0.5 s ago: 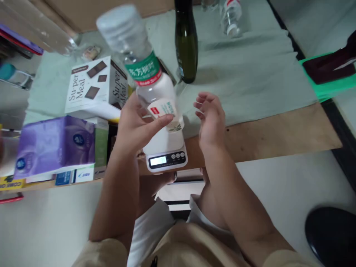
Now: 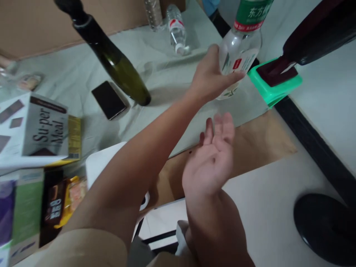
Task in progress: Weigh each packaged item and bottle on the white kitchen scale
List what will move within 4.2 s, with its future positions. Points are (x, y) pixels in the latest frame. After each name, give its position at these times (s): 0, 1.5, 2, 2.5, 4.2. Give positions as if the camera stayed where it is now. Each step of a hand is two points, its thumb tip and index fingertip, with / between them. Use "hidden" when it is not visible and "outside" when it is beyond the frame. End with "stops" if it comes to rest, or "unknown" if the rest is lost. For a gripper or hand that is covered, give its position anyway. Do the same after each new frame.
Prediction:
clear plastic tea bottle with green label: (244, 41) (249, 74) stops
dark green glass bottle: (112, 61) (112, 61) (119, 61) (125, 61) (6, 200)
left hand: (246, 77)/(222, 63) (201, 88)/(190, 94) unknown
right hand: (220, 138)/(223, 116) (240, 137)/(221, 120) (159, 123)/(151, 111) (157, 124)/(150, 112) (104, 205)/(101, 176)

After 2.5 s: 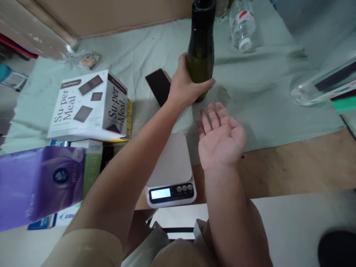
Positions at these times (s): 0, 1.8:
dark green glass bottle: (201, 46) (134, 163)
left hand: (211, 83)/(194, 61) (123, 226)/(98, 157)
right hand: (230, 117)/(214, 103) (178, 187)/(182, 158)

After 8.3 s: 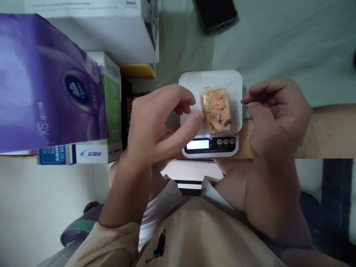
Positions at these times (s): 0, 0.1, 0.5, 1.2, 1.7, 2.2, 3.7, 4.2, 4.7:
clear-wrapped orange snack: (216, 110) (216, 110) (229, 103) (255, 107) stops
brown cocoa biscuit packet: (129, 115) (129, 115) (129, 115) (147, 110) (159, 107) (190, 106) (211, 121) (235, 112) (259, 104)
yellow soap packet: (159, 110) (159, 110) (159, 110) (159, 110) (159, 110) (159, 110) (159, 110) (159, 110) (154, 98)
left hand: (208, 112)/(197, 111) (202, 110)/(191, 116) (234, 136)/(226, 126) (172, 129)/(173, 105) (160, 125)/(167, 93) (186, 119)/(200, 89) (193, 130)/(208, 112) (200, 125)/(212, 104) (169, 127)/(174, 97)
right hand: (249, 107)/(247, 94) (248, 107)/(245, 94) (234, 108)/(238, 92) (253, 104)/(269, 91) (261, 104)/(267, 92) (256, 111)/(254, 102) (212, 131)/(211, 112) unknown

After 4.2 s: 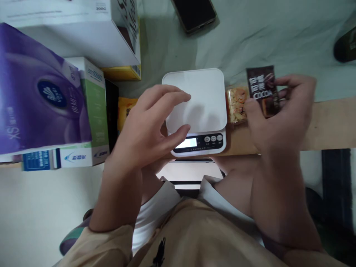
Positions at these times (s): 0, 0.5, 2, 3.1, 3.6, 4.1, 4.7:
brown cocoa biscuit packet: (217, 110) (240, 101) stops
yellow soap packet: (126, 111) (137, 100) (191, 110) (193, 107) (193, 108) (194, 109) (289, 86)
left hand: (182, 124)/(192, 103) (157, 128)/(159, 98) (174, 115)/(175, 103) (166, 119)/(176, 111) (172, 125)/(185, 124) (174, 124)/(185, 117) (195, 136)/(218, 128)

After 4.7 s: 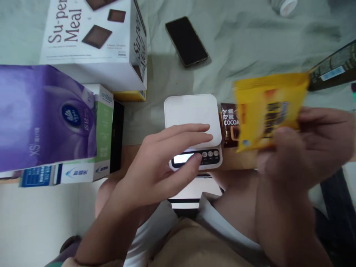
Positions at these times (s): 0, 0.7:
yellow soap packet: (270, 111) (254, 123)
left hand: (194, 153)/(214, 146) (185, 138)/(196, 136)
right hand: (270, 129)/(286, 122) (261, 128)/(262, 122)

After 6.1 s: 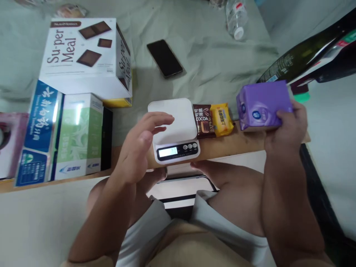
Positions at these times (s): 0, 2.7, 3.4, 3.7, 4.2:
purple tissue pack: (265, 105) (229, 119) stops
green and white toothpaste box: (79, 136) (156, 134) (169, 127) stops
left hand: (151, 133)/(173, 123) (127, 134)/(145, 148) (135, 120)/(152, 127) unknown
right hand: (274, 116)/(281, 104) (167, 149)/(170, 119) (183, 137)/(177, 118) (179, 141)/(172, 124) (181, 150)/(170, 131)

